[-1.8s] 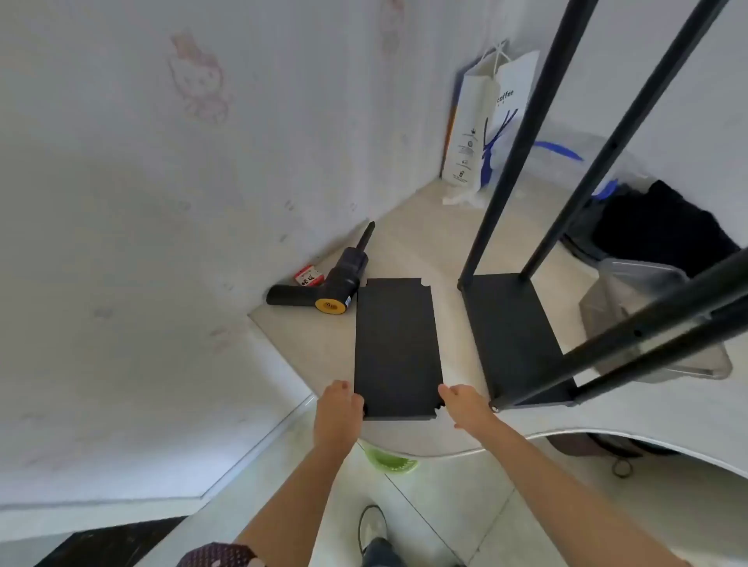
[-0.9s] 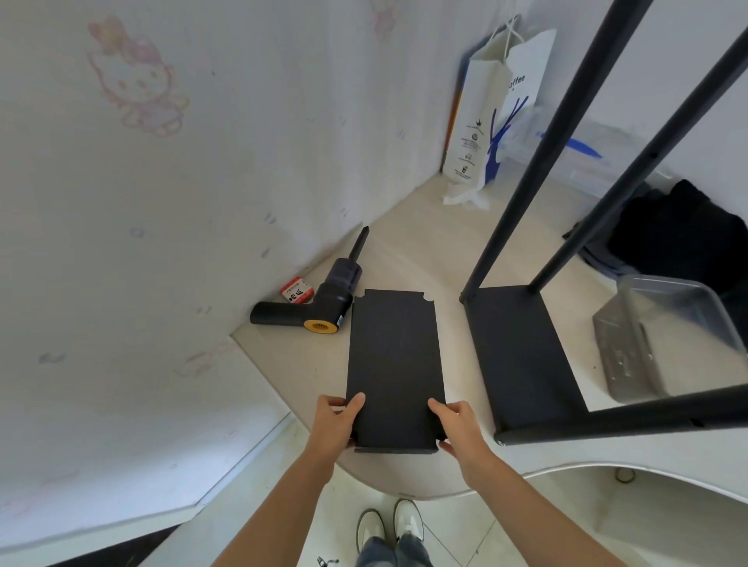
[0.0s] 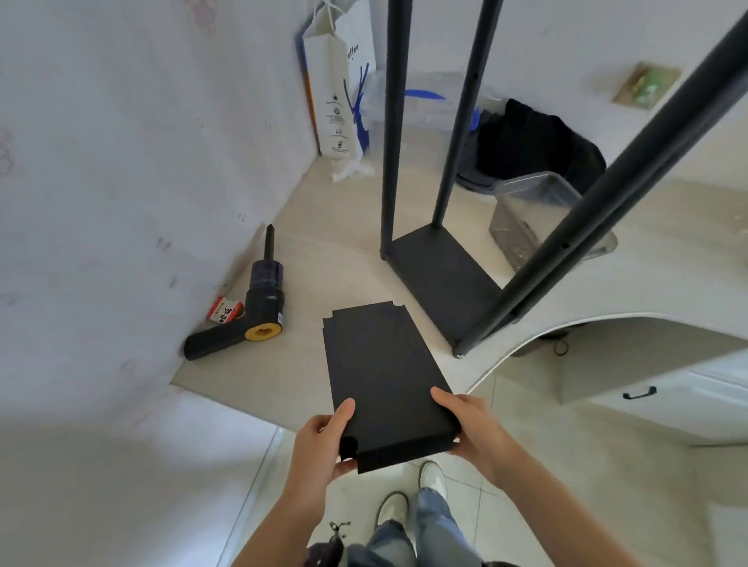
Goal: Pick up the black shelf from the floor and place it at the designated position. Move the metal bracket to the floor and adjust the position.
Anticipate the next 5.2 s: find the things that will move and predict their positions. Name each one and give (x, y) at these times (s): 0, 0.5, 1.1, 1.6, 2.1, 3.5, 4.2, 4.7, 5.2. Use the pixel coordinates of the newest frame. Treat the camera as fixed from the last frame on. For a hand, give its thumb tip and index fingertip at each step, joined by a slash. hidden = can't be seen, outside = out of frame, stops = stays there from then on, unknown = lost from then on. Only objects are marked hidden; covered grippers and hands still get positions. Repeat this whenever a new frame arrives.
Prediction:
black notched shelf panel: (387, 383) (474, 467) outside outside outside outside outside stops
left hand: (350, 405)/(350, 424) (448, 491)/(429, 498) outside outside outside outside outside outside outside
right hand: (430, 392)/(427, 405) (542, 511)/(529, 521) outside outside outside outside outside outside outside

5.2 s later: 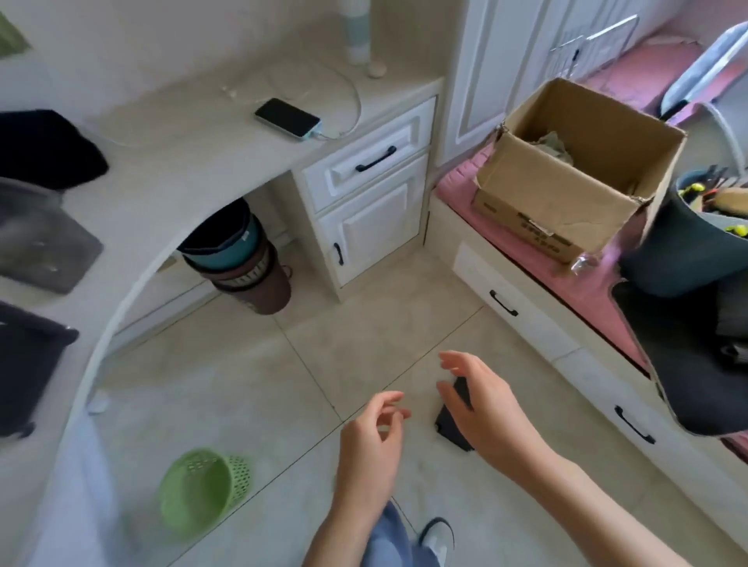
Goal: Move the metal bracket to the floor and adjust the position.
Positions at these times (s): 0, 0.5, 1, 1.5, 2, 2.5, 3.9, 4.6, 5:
black four-post metal bracket: (21, 362) (21, 362) (21, 362) outside outside outside hidden outside outside
left hand: (396, 415)/(409, 401) (71, 433)/(64, 410) outside outside outside unknown
right hand: (438, 381)/(438, 355) (183, 346)/(185, 320) outside outside outside outside outside outside outside

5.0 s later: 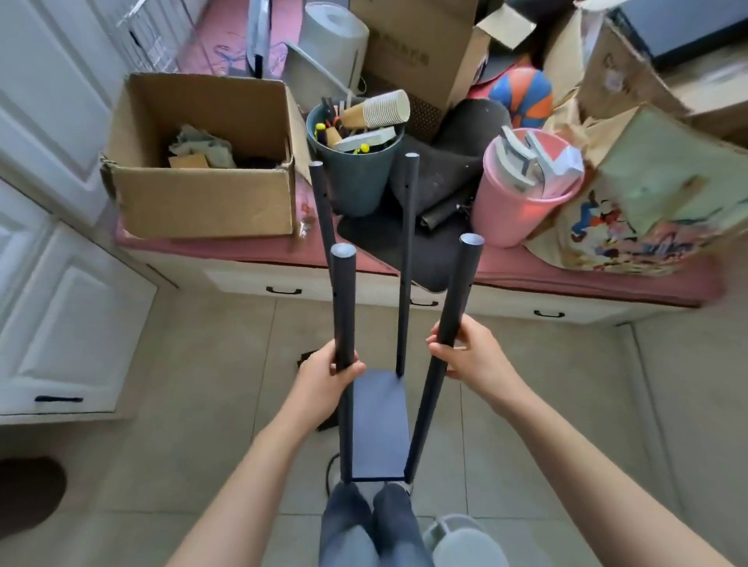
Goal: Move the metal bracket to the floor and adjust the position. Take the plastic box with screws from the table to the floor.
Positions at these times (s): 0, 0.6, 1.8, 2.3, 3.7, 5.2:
black four-post metal bracket: (379, 392) (419, 376) (416, 368) (417, 374) (416, 356) (416, 356)
left hand: (361, 363)/(356, 362) (410, 372)/(417, 357) (430, 387)/(425, 380) (447, 429)/(430, 419) outside unknown
right hand: (431, 345)/(434, 337) (476, 351)/(478, 341) (479, 362)/(472, 355) (491, 404)/(483, 394) outside outside

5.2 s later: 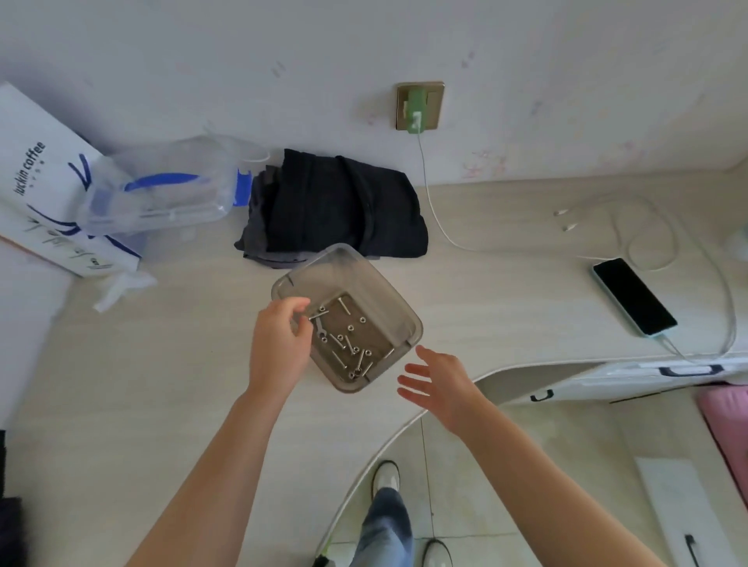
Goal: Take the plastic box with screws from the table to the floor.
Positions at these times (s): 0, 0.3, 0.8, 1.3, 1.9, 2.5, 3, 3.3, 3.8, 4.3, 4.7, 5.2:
translucent plastic box with screws: (347, 319) (355, 321) (359, 329) (424, 406) outside outside outside outside outside hidden hidden outside
left hand: (299, 320)/(306, 303) (309, 282)/(304, 258) (306, 279)/(304, 264) (351, 364)/(344, 348) (492, 554)/(484, 534) outside outside outside outside outside unknown
right hand: (413, 350)/(411, 360) (400, 343)/(389, 358) (403, 355)/(399, 360) (501, 423)/(499, 425) outside outside outside outside outside unknown

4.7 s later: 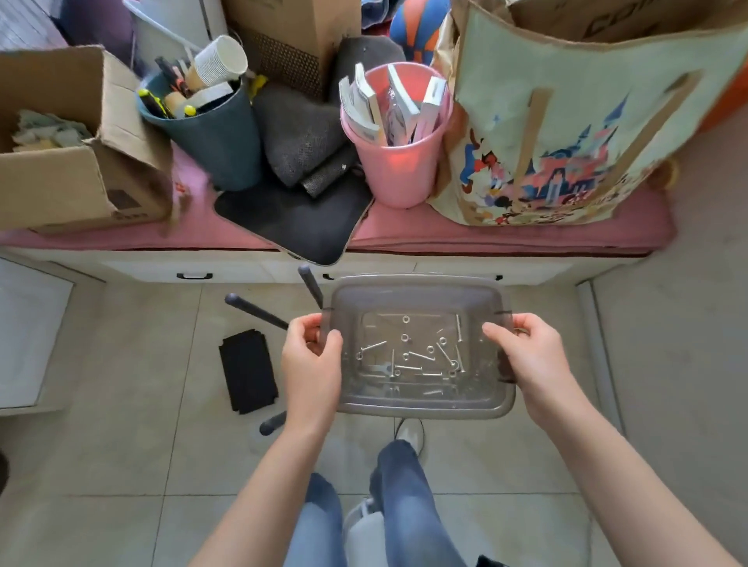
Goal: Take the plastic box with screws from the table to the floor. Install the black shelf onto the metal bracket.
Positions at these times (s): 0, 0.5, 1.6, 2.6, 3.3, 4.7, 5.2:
black four-post metal bracket: (286, 333) (286, 333) (286, 333) (286, 333) (286, 333) (323, 339) (339, 334)
translucent plastic box with screws: (417, 346) (471, 358) (413, 358) (413, 359) (404, 360) (403, 373) (403, 373)
left hand: (332, 329)/(328, 317) (414, 334)/(416, 308) (382, 354)/(385, 335) (392, 376)/(397, 364) (380, 384)/(379, 368) (322, 410)/(321, 407) (334, 397)/(333, 384)
right hand: (481, 325)/(490, 325) (518, 367)/(522, 361) (436, 372)/(437, 367) (410, 382)/(406, 381) (405, 385)/(401, 385) (351, 378)/(352, 375) (382, 365)/(387, 347)

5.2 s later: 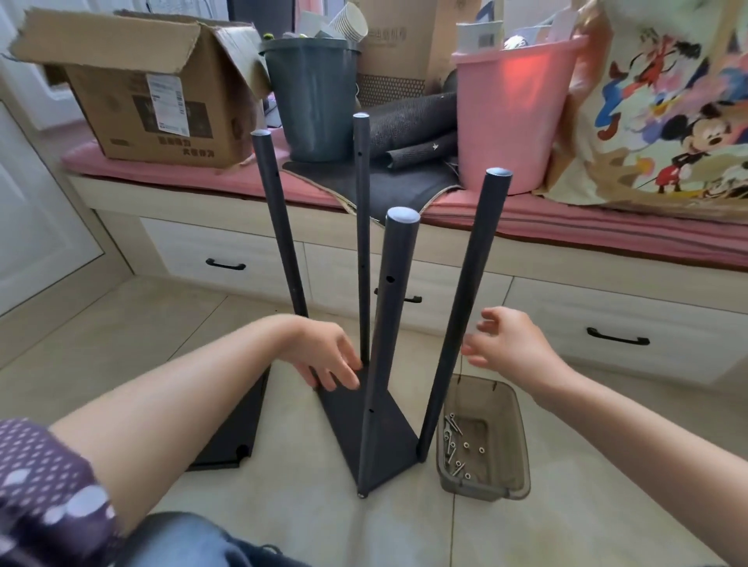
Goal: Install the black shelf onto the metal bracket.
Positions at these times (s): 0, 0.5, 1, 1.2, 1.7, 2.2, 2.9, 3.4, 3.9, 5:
black notched shelf panel: (237, 427) (237, 427) (237, 427) (237, 427) (237, 427) (237, 427) (237, 427) (237, 427) (233, 406) (215, 408)
black four-post metal bracket: (376, 374) (369, 367) (367, 367) (358, 369) (355, 374) (349, 375) (359, 376) stops
left hand: (357, 385)/(361, 373) (296, 229)/(270, 208) (259, 240)/(248, 230) (259, 261)/(246, 251) (261, 305)/(242, 300) (239, 301)/(223, 294) (224, 414)/(227, 399) (179, 447)/(184, 439) (172, 471)/(159, 460) (159, 446)/(151, 447)
right hand: (468, 334)/(478, 315) (371, 353)/(373, 331) (416, 318)/(413, 316) (435, 322)/(434, 316) (456, 302)/(453, 297) (444, 306)/(439, 308) (311, 425)/(332, 439) (231, 479)/(237, 485) (219, 458)/(237, 455) (215, 423)/(218, 425)

